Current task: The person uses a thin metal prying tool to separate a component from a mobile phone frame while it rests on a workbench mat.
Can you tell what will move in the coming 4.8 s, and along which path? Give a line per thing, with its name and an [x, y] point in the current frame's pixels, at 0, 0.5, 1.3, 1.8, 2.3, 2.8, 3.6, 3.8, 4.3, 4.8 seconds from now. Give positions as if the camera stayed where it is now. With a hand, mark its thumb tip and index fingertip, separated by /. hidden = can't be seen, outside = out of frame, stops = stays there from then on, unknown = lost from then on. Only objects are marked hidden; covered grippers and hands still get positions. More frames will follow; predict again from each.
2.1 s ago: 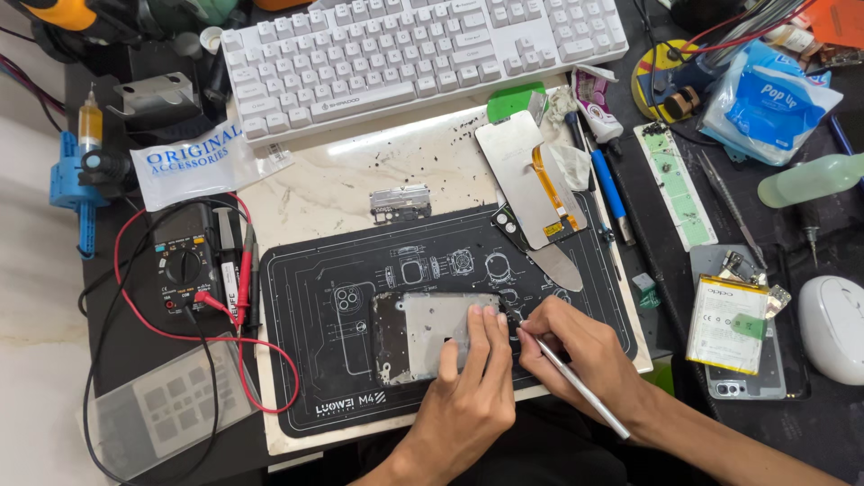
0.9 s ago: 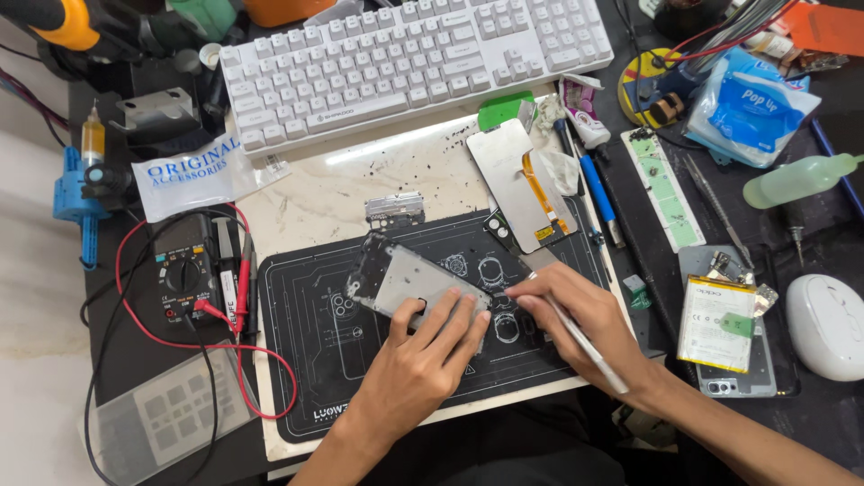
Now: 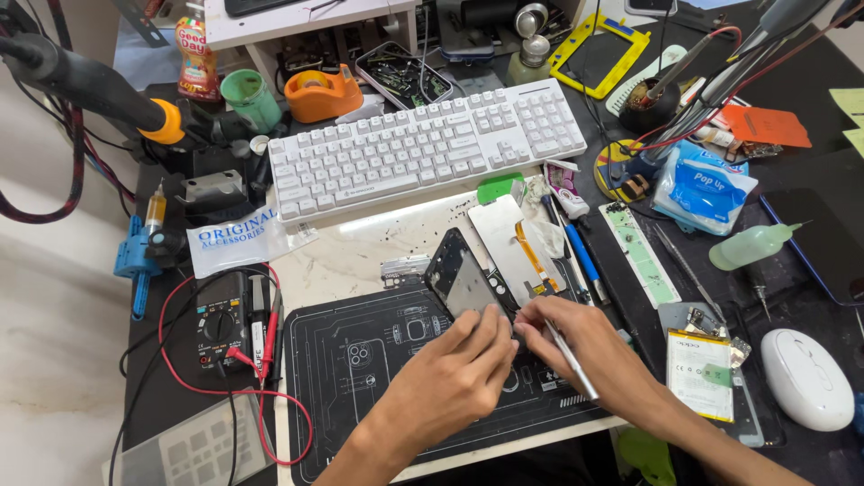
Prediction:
phone frame with silver plate: [468, 283] [464, 292] [457, 308] [462, 311] [466, 313] stops
thin metal prying tool: [570, 358] [566, 380] [593, 359] [589, 337] [593, 340] [578, 381] [591, 352] [605, 333] [596, 354] [572, 390]
left hand: [490, 366]/[500, 332] [492, 374]/[508, 349] [479, 368]/[517, 356] [479, 372]/[519, 362] [489, 378]/[518, 367] [495, 378]/[521, 358] [491, 368]/[530, 356] [493, 369]/[531, 349] [504, 377]/[530, 352] [495, 370]/[524, 353]
right hand: [525, 334]/[530, 330] [523, 354]/[524, 337] [535, 349]/[545, 343] [551, 309]/[562, 306] [525, 341]/[532, 345] [531, 339]/[532, 323] [546, 316]/[554, 314] [545, 311]/[553, 327] [537, 339]/[540, 334] [537, 355]/[539, 332]

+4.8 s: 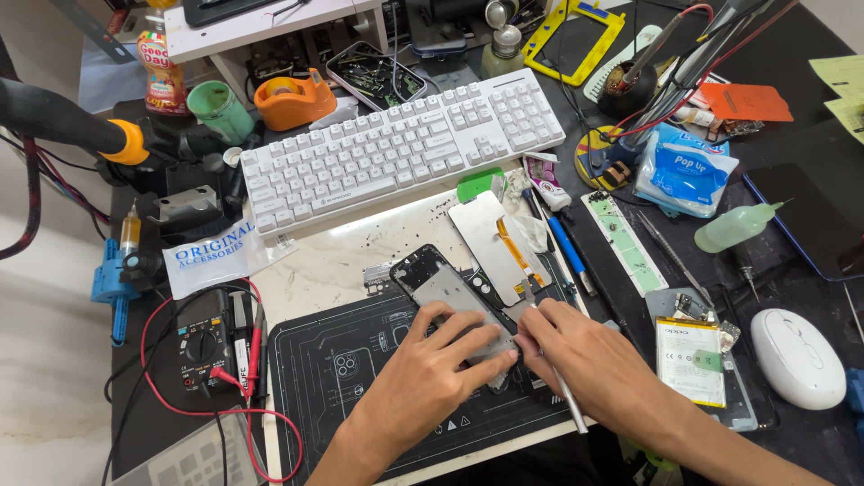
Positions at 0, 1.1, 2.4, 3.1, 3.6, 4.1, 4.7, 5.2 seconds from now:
phone frame with silver plate: [455, 315] [456, 323] [603, 355] [597, 360] [588, 355] stops
thin metal prying tool: [564, 389] [581, 348] [811, 396] [814, 405] [824, 408] [819, 407] stops
white computer mouse: [799, 358] [799, 358] [792, 347] [781, 346] [797, 356] [793, 352] [800, 346] [800, 350]
left hand: [484, 375]/[512, 356] [466, 383]/[509, 371] [626, 411]/[662, 395] [625, 414]/[659, 406] [612, 410]/[645, 399] stops
right hand: [527, 355]/[528, 332] [528, 335]/[540, 329] [765, 371]/[786, 333] [765, 372]/[787, 340] [775, 371]/[793, 343] [768, 369]/[786, 340] [772, 359]/[795, 337] [775, 365]/[789, 340]

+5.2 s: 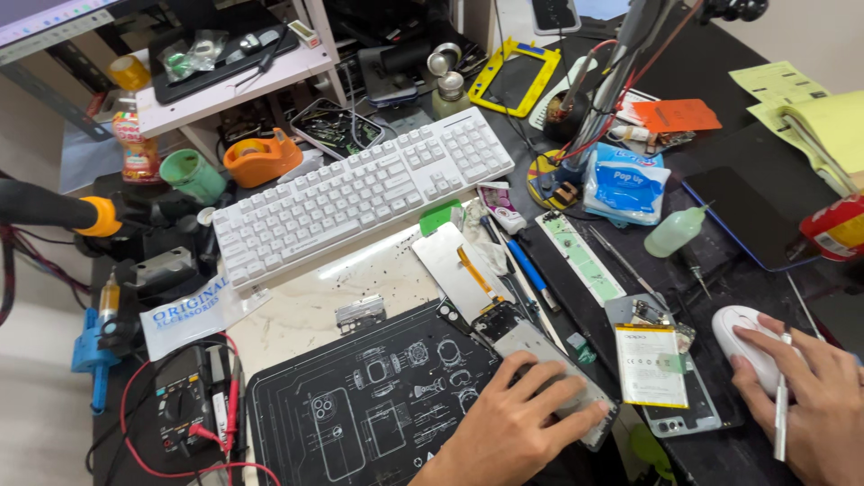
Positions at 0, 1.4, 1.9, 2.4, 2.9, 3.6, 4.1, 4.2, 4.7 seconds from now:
phone frame with silver plate: [545, 373] [416, 373] [481, 367] [540, 366] [530, 367] [459, 361] [387, 376] [384, 378] [382, 383]
thin metal prying tool: [782, 396] [668, 377] [781, 383] [791, 387] [789, 384] [636, 417] [535, 414] [528, 418] [518, 429]
left hand: [575, 422]/[602, 407] [451, 411]/[472, 387] [518, 414]/[536, 388] [576, 420]/[598, 395] [568, 419]/[589, 395] [489, 410]/[513, 378] [418, 414]/[439, 379] [416, 416]/[435, 381] [412, 423]/[429, 384]
right hand: [737, 364]/[745, 338] [629, 346]/[618, 322] [737, 367]/[746, 336] [746, 383]/[756, 346] [743, 384]/[751, 344] [593, 373]/[576, 336] [483, 396]/[487, 385] [478, 403]/[481, 388] [483, 414]/[477, 397]

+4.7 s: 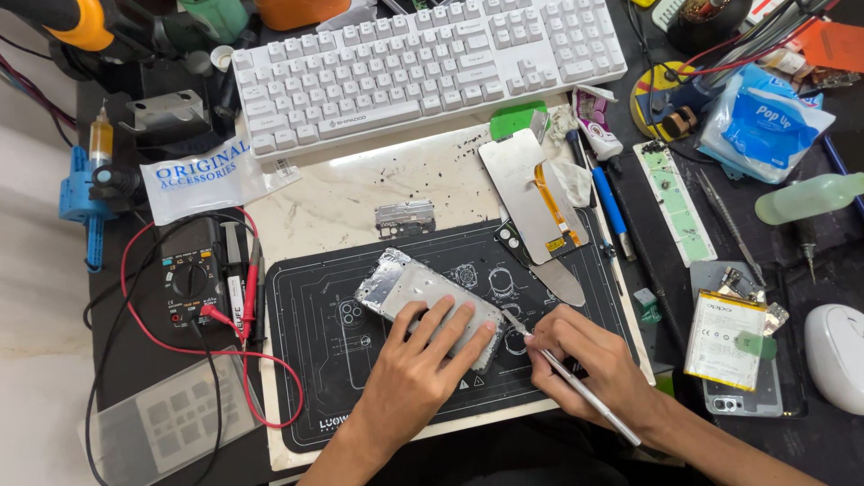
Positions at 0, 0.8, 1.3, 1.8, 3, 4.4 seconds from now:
thin metal prying tool: [578, 385] [599, 429] [580, 379] [577, 381] [582, 379] [603, 423]
left hand: [458, 355]/[487, 321] [457, 354]/[490, 320] [456, 353]/[492, 322] [471, 355]/[492, 321] [473, 348]/[488, 316] [475, 344]/[488, 316]
right hand: [537, 359]/[536, 343] [550, 390]/[556, 384] [527, 353]/[527, 337] [526, 355]/[531, 340] [529, 352]/[535, 337] [558, 375]/[563, 366]

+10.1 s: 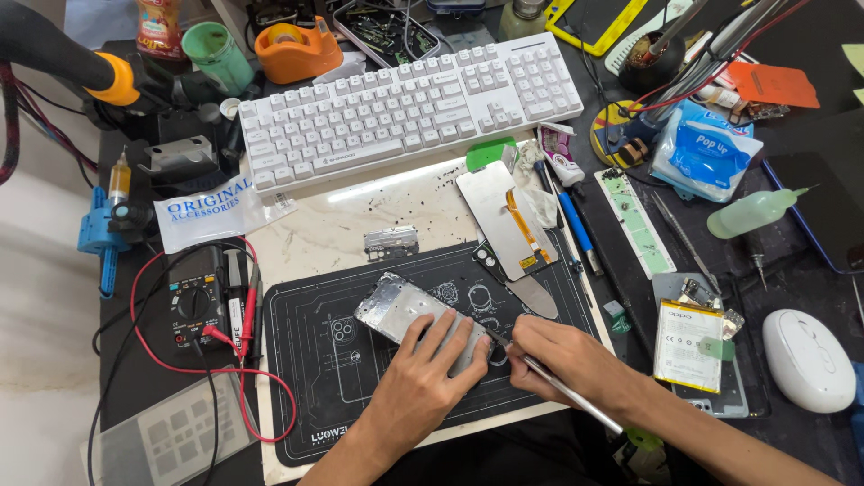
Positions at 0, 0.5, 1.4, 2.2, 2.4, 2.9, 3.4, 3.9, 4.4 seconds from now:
left hand: [463, 371]/[481, 343] [460, 366]/[481, 345] [440, 383]/[458, 334] [443, 369]/[458, 333] [438, 366]/[458, 333] [438, 364]/[459, 334] [435, 365]/[457, 331] [438, 363]/[458, 330] [437, 359]/[455, 326]

